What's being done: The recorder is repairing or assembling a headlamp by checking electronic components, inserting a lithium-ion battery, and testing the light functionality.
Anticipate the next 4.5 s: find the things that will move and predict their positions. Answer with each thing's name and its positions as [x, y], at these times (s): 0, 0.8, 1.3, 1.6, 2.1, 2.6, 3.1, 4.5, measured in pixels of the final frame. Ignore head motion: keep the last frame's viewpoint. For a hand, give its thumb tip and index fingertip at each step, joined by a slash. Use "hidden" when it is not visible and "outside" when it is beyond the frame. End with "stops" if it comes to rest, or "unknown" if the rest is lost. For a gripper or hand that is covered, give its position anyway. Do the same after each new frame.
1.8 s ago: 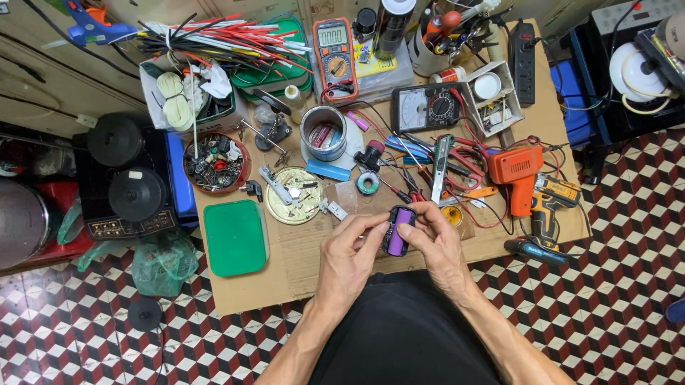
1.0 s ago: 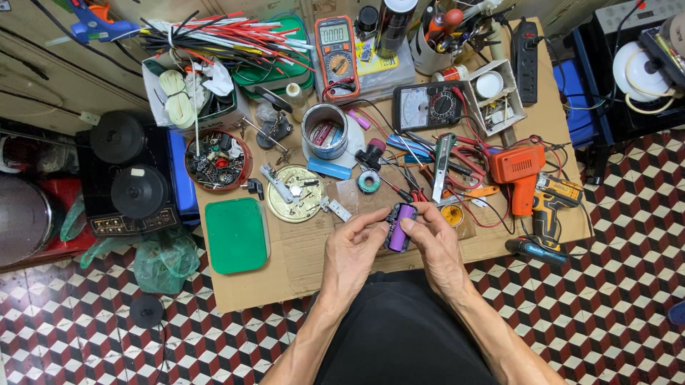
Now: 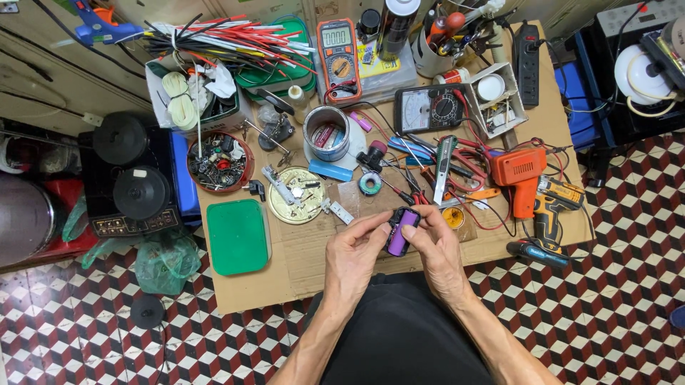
headlamp head with purple battery: [401, 232] [402, 233] [398, 232] [395, 231] [392, 227] [392, 226] [392, 227] [417, 219]
left hand: [387, 229]/[389, 214] [389, 232]/[391, 215] [385, 231]/[388, 215] [383, 228]/[385, 214] [380, 220]/[380, 211] [380, 221]/[380, 211] [380, 220]/[381, 210] [321, 225]/[324, 211]
right hand: [409, 230]/[405, 215] [408, 230]/[406, 216] [404, 229]/[401, 214] [401, 229]/[400, 214] [398, 225]/[400, 211] [396, 224]/[397, 212] [397, 224]/[398, 213] [427, 216]/[427, 206]

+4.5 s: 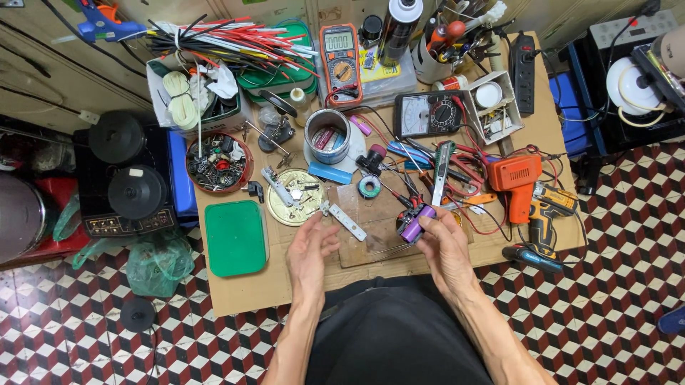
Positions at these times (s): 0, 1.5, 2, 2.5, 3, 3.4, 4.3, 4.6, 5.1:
headlamp head with purple battery: [414, 224] [490, 242] [459, 199] [436, 191] [416, 191] [412, 187] [429, 195] [414, 193] [375, 196]
black headlamp housing with mounting plate: hidden [414, 240] [408, 205] [398, 202] [373, 203] [363, 198] [384, 206] [376, 197] [373, 204]
left hand: [319, 228]/[322, 214] [402, 240]/[395, 234] [401, 213]/[398, 202] [377, 204]/[387, 194] [371, 206]/[360, 187] [354, 191]/[349, 183] [373, 210]/[375, 202] [402, 206]/[391, 193] [376, 206]/[363, 188]
right hand: [425, 220]/[425, 211] [506, 238]/[499, 228] [471, 191]/[462, 180] [445, 180]/[432, 174] [428, 182]/[419, 173] [420, 180]/[416, 170] [439, 188]/[437, 175] [423, 189]/[420, 173] [386, 197]/[377, 176]

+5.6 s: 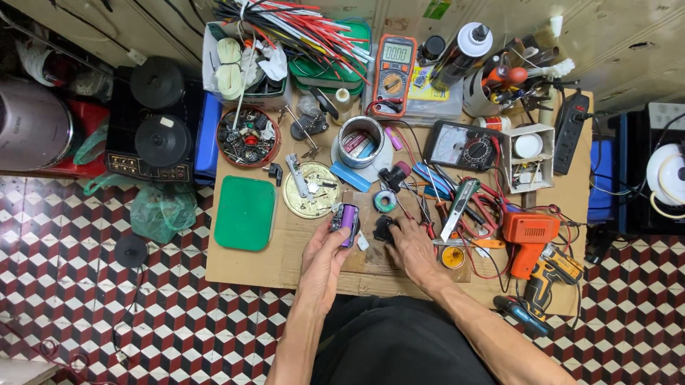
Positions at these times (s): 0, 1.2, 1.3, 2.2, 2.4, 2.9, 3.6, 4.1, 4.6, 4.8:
headlamp head with purple battery: [345, 224] [388, 215] [396, 218] [411, 218] [414, 219] [415, 220] [417, 219] stops
black headlamp housing with mounting plate: [385, 229] [438, 230] [453, 228] [478, 225] [472, 226] [477, 222] [501, 219] [500, 221] [481, 226] [477, 222]
left hand: [343, 230]/[343, 216] [388, 226]/[384, 204] [398, 227]/[392, 205] [412, 225]/[407, 205] [417, 228]/[406, 204] [417, 228]/[408, 204] [419, 228]/[410, 205] stops
right hand: [390, 247]/[392, 230] [424, 253]/[439, 203] [454, 247]/[448, 200] [516, 232]/[468, 199] [503, 235]/[472, 197] [515, 226]/[472, 196] [544, 213]/[485, 199] [540, 214]/[484, 198] [517, 229]/[480, 194] [480, 241]/[478, 194]

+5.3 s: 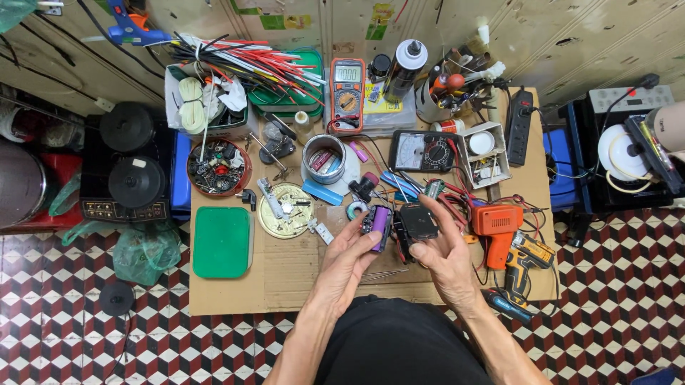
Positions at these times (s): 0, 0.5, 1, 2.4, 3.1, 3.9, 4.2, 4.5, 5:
left hand: [377, 234]/[372, 212] [377, 234]/[372, 213] [378, 231]/[367, 211] [379, 234]/[371, 214] [386, 244]/[370, 208] [389, 245]/[370, 207] [391, 247]/[372, 208] [390, 242]/[372, 207] [390, 241]/[372, 204]
right hand: [414, 248]/[421, 200] [414, 249]/[420, 201] [417, 246]/[422, 202] [441, 235]/[419, 203] [414, 246]/[430, 199] [396, 256]/[426, 204] [398, 255]/[427, 202] stops

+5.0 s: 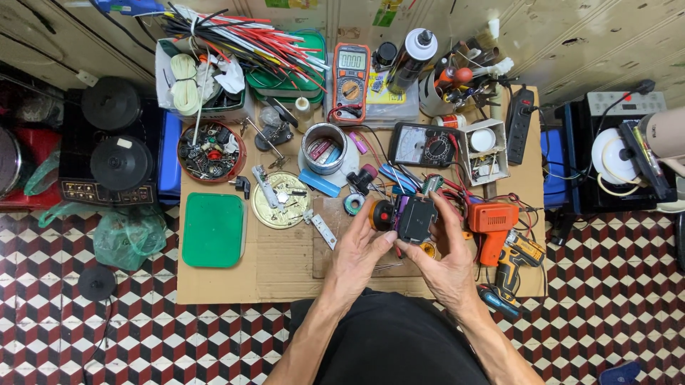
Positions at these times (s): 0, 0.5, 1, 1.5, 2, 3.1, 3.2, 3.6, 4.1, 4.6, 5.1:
headlamp head with purple battery: [387, 216] [387, 214] [381, 215] [383, 215] [390, 216] [394, 221] [395, 221] [395, 227] [402, 226] [404, 230] [401, 224]
black headlamp housing with mounting plate: [415, 220] [418, 221] [406, 218] [415, 221] [426, 227] [432, 230] [431, 230] [433, 237] [439, 243] [441, 248] [434, 242]
left hand: [392, 236]/[373, 197] [394, 234]/[372, 197] [384, 230]/[371, 200] [390, 233]/[374, 197] [395, 234]/[379, 195] [397, 237]/[387, 205] [398, 238]/[387, 205] [405, 244]/[390, 206] [411, 250]/[397, 206] [413, 255]/[399, 208] [443, 280]/[393, 201]
right hand: [401, 246]/[432, 194] [402, 244]/[428, 196] [392, 244]/[410, 196] [398, 247]/[414, 202] [404, 252]/[423, 200] [409, 259]/[426, 204] [409, 259]/[424, 207] [407, 265]/[429, 212] [406, 267]/[442, 207] [407, 271]/[441, 210] [402, 265]/[443, 203]

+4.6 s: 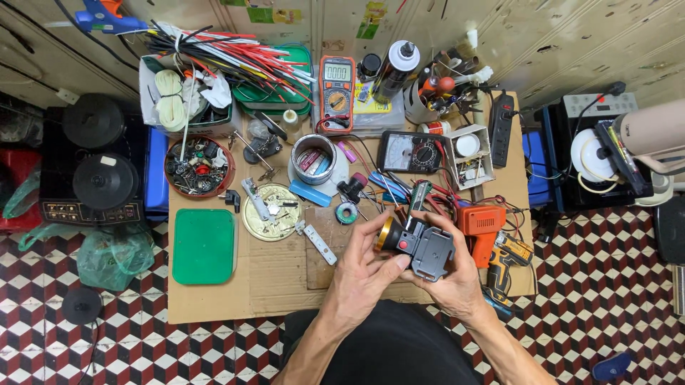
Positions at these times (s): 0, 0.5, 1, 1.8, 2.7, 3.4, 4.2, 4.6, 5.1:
headlamp head with purple battery: [394, 236] [391, 231] [378, 226] [374, 242] [381, 221] [379, 218] [387, 223] [382, 230] [374, 235]
black headlamp housing with mounting plate: [430, 252] [423, 247] [402, 241] [384, 240] [359, 240] [400, 237] [412, 251] [399, 268] [379, 276]
left hand: [404, 261]/[388, 215] [435, 284]/[382, 209] [405, 260]/[367, 206] [384, 253]/[376, 222] [367, 246]/[366, 214] [391, 246]/[378, 226] [398, 260]/[388, 242] [378, 273]/[371, 249] [357, 270]/[356, 251]
right hand: [399, 277]/[429, 216] [394, 271]/[430, 208] [380, 265]/[428, 204] [395, 240]/[388, 228] [379, 253]/[390, 233] [410, 249]/[398, 225] [415, 246]/[404, 219] [413, 255]/[409, 235] [403, 270]/[401, 243]

